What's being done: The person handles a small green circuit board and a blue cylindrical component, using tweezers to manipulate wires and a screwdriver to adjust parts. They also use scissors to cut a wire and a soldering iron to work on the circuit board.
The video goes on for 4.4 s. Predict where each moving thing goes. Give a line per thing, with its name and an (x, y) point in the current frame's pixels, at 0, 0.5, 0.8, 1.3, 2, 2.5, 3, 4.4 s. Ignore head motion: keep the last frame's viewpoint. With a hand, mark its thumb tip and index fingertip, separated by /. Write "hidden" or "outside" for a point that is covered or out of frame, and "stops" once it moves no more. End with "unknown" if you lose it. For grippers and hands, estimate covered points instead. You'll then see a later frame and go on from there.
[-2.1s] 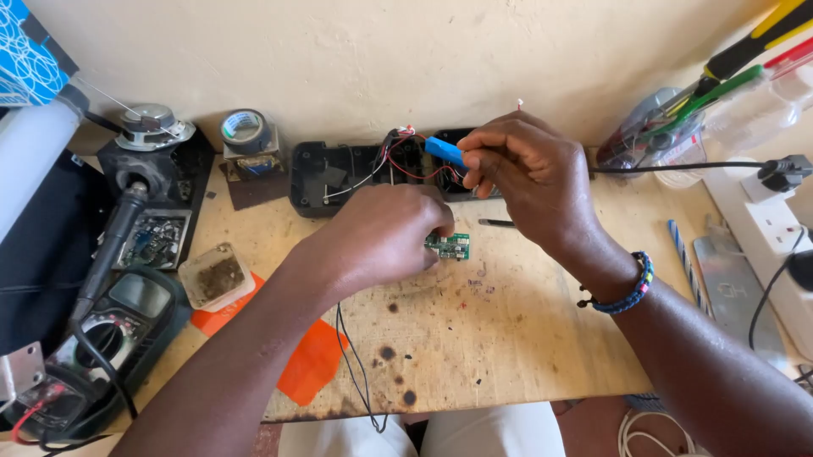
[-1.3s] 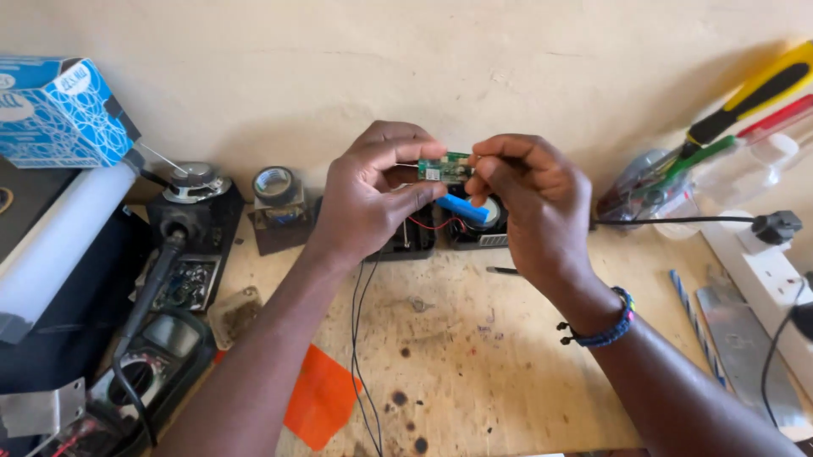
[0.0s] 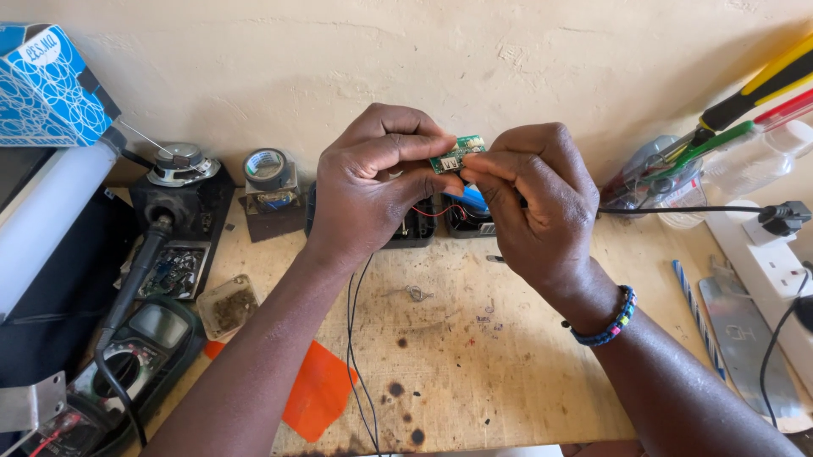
small green circuit board: (456, 154) (458, 151) (457, 150) (454, 143) (435, 138) (434, 136) (444, 135) (468, 287)
tiny metal USB connector: (461, 166) (461, 165) (462, 163) (456, 158) hidden hidden hidden (512, 157)
left hand: (462, 179)/(454, 137) (460, 177)/(452, 138) (466, 181)/(454, 137) (452, 165)/(440, 129) (434, 155)/(421, 126) (434, 149)/(423, 131) (440, 155)/(440, 123) (474, 306)/(487, 274)
right hand: (476, 160)/(473, 155) (475, 155)/(470, 157) (469, 156)/(470, 159) (467, 161)/(459, 158) (475, 156)/(486, 158) (442, 267)/(448, 282) (443, 213)/(445, 216) (505, 172)/(508, 155)

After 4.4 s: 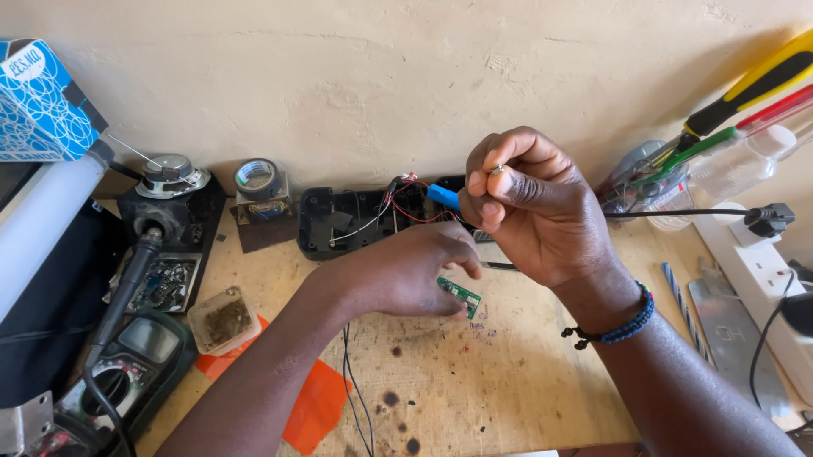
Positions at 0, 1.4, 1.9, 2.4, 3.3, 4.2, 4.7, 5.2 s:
metal tweezers: (504, 267) (493, 279) (476, 250) (470, 166) (455, 194) (455, 170) stops
tiny metal USB connector: (497, 170) (447, 167) (429, 157) (447, 173) (438, 170) hidden hidden (444, 166)
left hand: (465, 315)/(477, 283) (434, 172)/(443, 175) (418, 159)/(430, 170) (438, 173)/(449, 179) (433, 171)/(437, 171) (445, 175)/(450, 175) (444, 172)/(448, 172) (432, 166)/(439, 163)
right hand: (490, 185)/(493, 168) (530, 268)/(531, 280) (515, 259)/(508, 259) (464, 164)/(459, 161) (451, 182)/(441, 179) (461, 186)/(459, 183) (464, 182)/(459, 178) (464, 177)/(456, 176)

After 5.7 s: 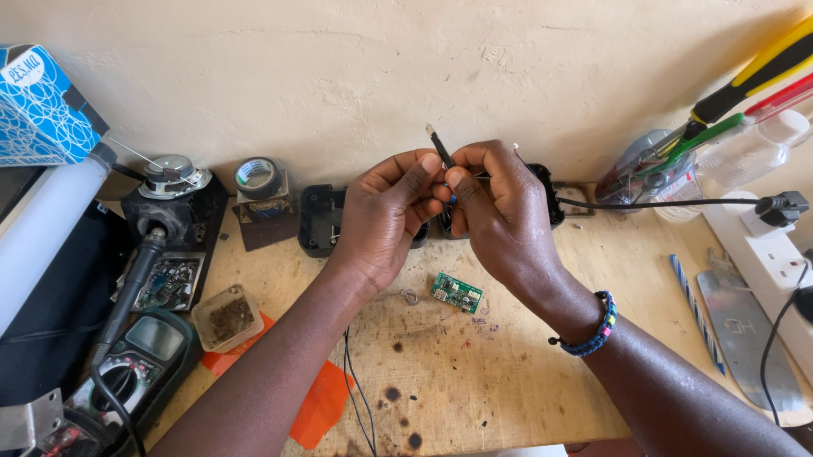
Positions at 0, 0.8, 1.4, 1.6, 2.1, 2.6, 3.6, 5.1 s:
metal tweezers: (447, 160) (455, 179) (451, 176) (452, 177) (455, 178) (455, 176) (484, 254) (497, 270)
tiny metal USB connector: (442, 163) (447, 168) (449, 174) (450, 176) (441, 164) (438, 161) hidden (451, 204)
left hand: (434, 161)/(439, 159) (441, 167)/(441, 162) (444, 170)/(442, 167) (446, 173)/(442, 168) (438, 168)/(436, 159) (434, 163)/(436, 155) (398, 141)/(404, 145) (446, 200)/(447, 203)
right hand: (458, 169)/(450, 169) (456, 171)/(446, 174) (453, 176)/(450, 184) (455, 180)/(450, 187) (455, 170)/(449, 170) (459, 168)/(450, 170) (504, 244)/(495, 245) (464, 198)/(451, 191)

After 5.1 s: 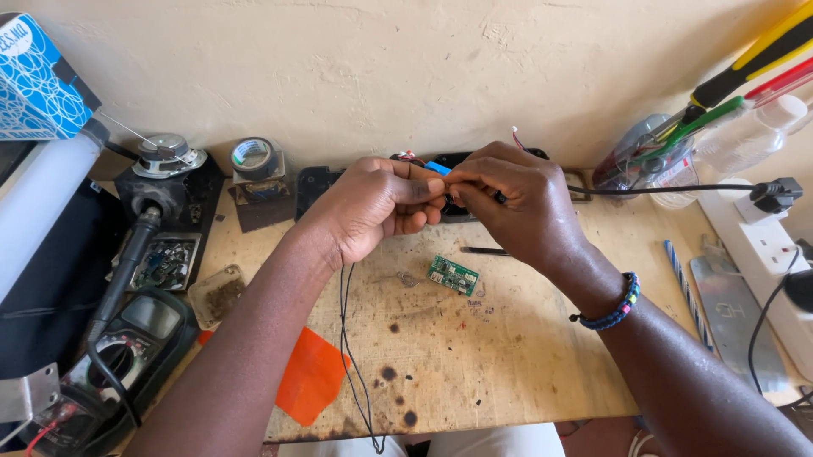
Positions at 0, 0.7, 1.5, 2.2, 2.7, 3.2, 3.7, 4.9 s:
small green circuit board: (452, 275) (454, 270) (443, 156) (455, 154) stops
tiny metal USB connector: (447, 188) (471, 162) (462, 167) stops
left hand: (442, 184)/(443, 187) (441, 283)/(448, 261) (439, 174)/(447, 140) (458, 182)/(451, 139) (457, 178)/(450, 141) (455, 175)/(451, 142) (454, 172)/(453, 142) (459, 178)/(453, 145)
right hand: (460, 182)/(447, 174) (477, 170)/(474, 157) (463, 168)/(467, 162) (468, 161)/(465, 158) (468, 159)/(468, 153) (471, 159)/(467, 150) (477, 158)/(468, 151) (477, 159)/(469, 158)

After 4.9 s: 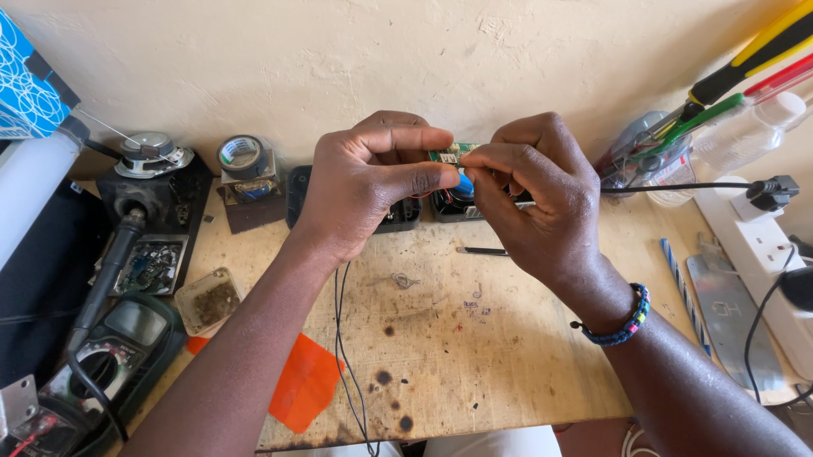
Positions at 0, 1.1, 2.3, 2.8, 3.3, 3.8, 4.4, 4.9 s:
tiny metal USB connector: (460, 165) hidden (476, 155) (477, 155) (474, 155) (464, 158) (458, 163) hidden
left hand: (455, 178)/(449, 143) (446, 163)/(447, 145) (451, 174)/(452, 138) (453, 168)/(460, 138) (452, 168)/(454, 134) (439, 163)/(444, 138) (434, 165)/(438, 143) (443, 179)/(447, 154)
right hand: (473, 158)/(465, 157) (481, 161)/(466, 156) (475, 161)/(479, 126) (466, 169)/(476, 122) (463, 170)/(475, 123) (463, 179)/(466, 126) (460, 184)/(460, 129) (458, 176)/(463, 146)

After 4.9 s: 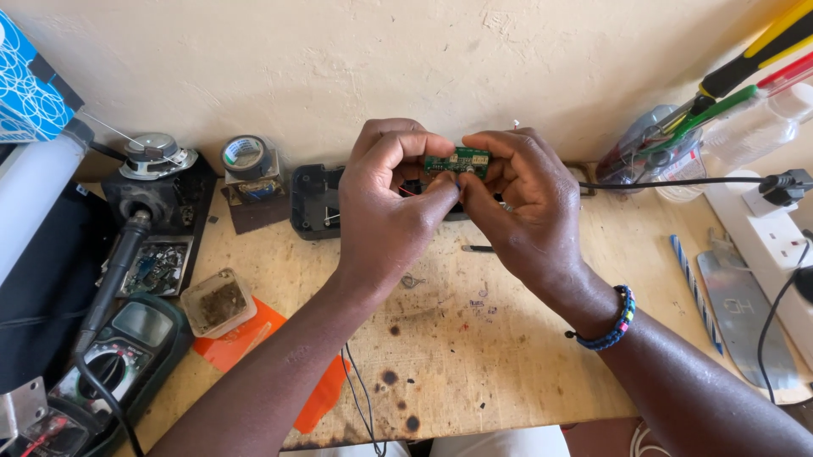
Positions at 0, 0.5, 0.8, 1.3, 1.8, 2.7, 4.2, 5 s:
small green circuit board: (456, 163) (464, 160) (466, 161) (459, 159) (460, 162) (460, 162) (454, 164) (475, 172)
tiny metal USB connector: hidden hidden hidden (472, 167) (473, 169) (474, 172) (463, 167) (486, 180)
right hand: (463, 174)/(467, 144) (472, 170)/(474, 144) (474, 169)/(476, 142) (488, 162)/(464, 141) (496, 179)/(468, 146) (488, 184)/(468, 144) (484, 189)/(458, 137) (487, 189)/(489, 152)

